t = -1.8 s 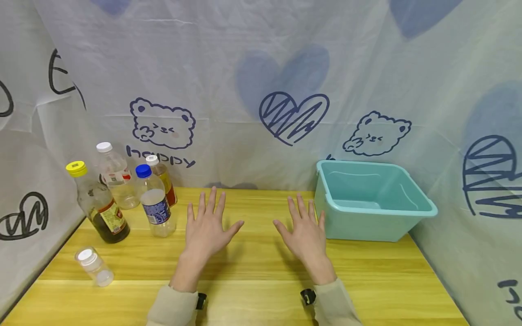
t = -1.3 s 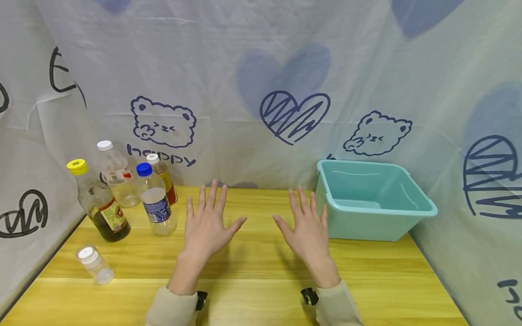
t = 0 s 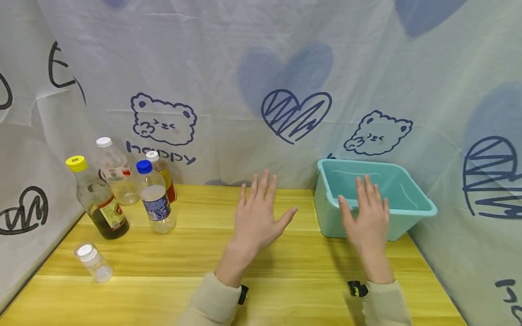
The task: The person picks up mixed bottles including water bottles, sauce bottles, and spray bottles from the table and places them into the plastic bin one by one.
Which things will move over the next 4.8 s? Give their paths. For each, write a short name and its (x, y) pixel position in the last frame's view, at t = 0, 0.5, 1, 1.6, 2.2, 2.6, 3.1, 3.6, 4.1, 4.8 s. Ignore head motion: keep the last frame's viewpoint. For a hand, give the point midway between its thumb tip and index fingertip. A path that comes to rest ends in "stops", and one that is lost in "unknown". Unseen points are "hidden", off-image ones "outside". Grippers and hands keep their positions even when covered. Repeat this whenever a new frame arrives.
teal plastic bin: (372, 200) (372, 200) (372, 200) (372, 200) (372, 199) (368, 200) (357, 201) (341, 205) (319, 207) (288, 211)
left hand: (282, 190) (309, 191) (332, 190) (338, 190) (337, 191) (333, 191) (321, 192) (300, 197) (277, 202) (245, 209)
right hand: (343, 186) (380, 188) (412, 192) (411, 195) (411, 197) (407, 199) (401, 202) (384, 206) (361, 211) (331, 215)

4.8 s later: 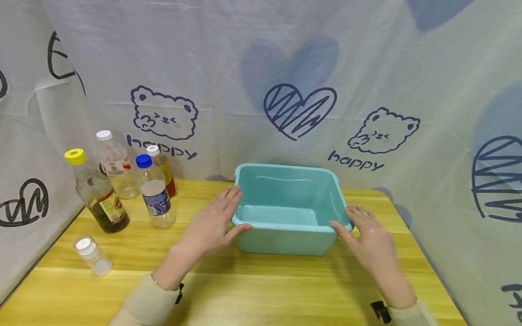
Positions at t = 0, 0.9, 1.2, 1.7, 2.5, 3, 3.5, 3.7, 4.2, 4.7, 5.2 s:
teal plastic bin: (289, 209) (268, 210) stops
right hand: (333, 214) (314, 206) stops

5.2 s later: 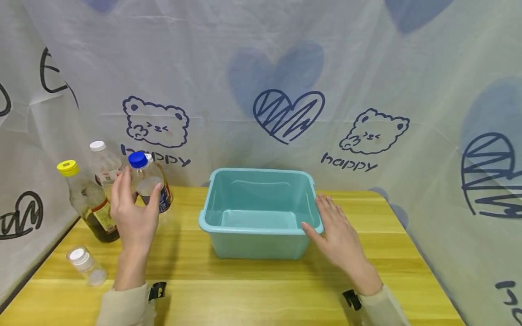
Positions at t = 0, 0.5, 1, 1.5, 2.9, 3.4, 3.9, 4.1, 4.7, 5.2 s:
blue-capped water bottle: (153, 191) (161, 170) (185, 148) (226, 144) (294, 185) (291, 192) stops
left hand: (150, 175) (159, 156) (182, 136) (223, 133) (291, 172) (290, 176) (290, 177) (289, 176) (288, 175) (285, 169)

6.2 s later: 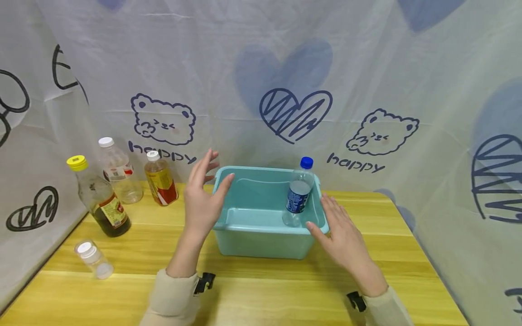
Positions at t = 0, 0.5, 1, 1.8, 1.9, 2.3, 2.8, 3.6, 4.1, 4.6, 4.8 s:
small clear spray bottle: (94, 260) (94, 260) (94, 260) (94, 260) (94, 260) (94, 260) (94, 259) (108, 243) (126, 226) (148, 205) (160, 197)
left hand: (223, 162) (171, 173) (117, 190) (94, 225) (97, 227) (100, 234) (101, 237) (116, 222) (131, 207) (149, 188) (160, 181)

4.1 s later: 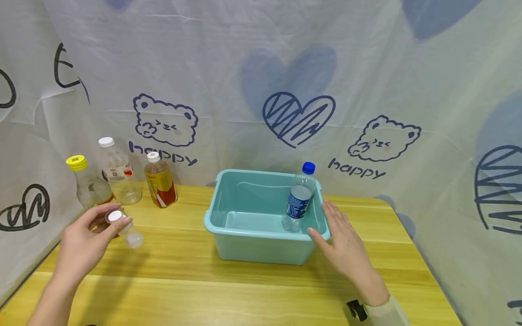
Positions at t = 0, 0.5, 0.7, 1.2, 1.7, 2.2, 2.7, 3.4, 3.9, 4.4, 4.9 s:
small clear spray bottle: (126, 229) (149, 208) (160, 200) (187, 184) (222, 185) (247, 196) (255, 207) (261, 207) stops
left hand: (131, 208) (150, 190) (160, 183) (185, 168) (221, 172) (253, 183) (263, 193) (262, 193) (266, 197) (267, 197) (263, 184)

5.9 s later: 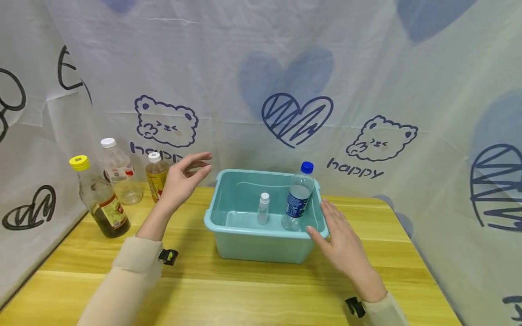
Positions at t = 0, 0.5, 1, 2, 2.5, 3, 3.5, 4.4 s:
yellow-capped dark sauce bottle: (100, 197) (100, 197) (100, 197) (100, 197) (100, 198) (99, 198) (100, 198) (108, 183)
left hand: (211, 161) (162, 161) (100, 170) (101, 189) (102, 189) (103, 189) (105, 189) (112, 177)

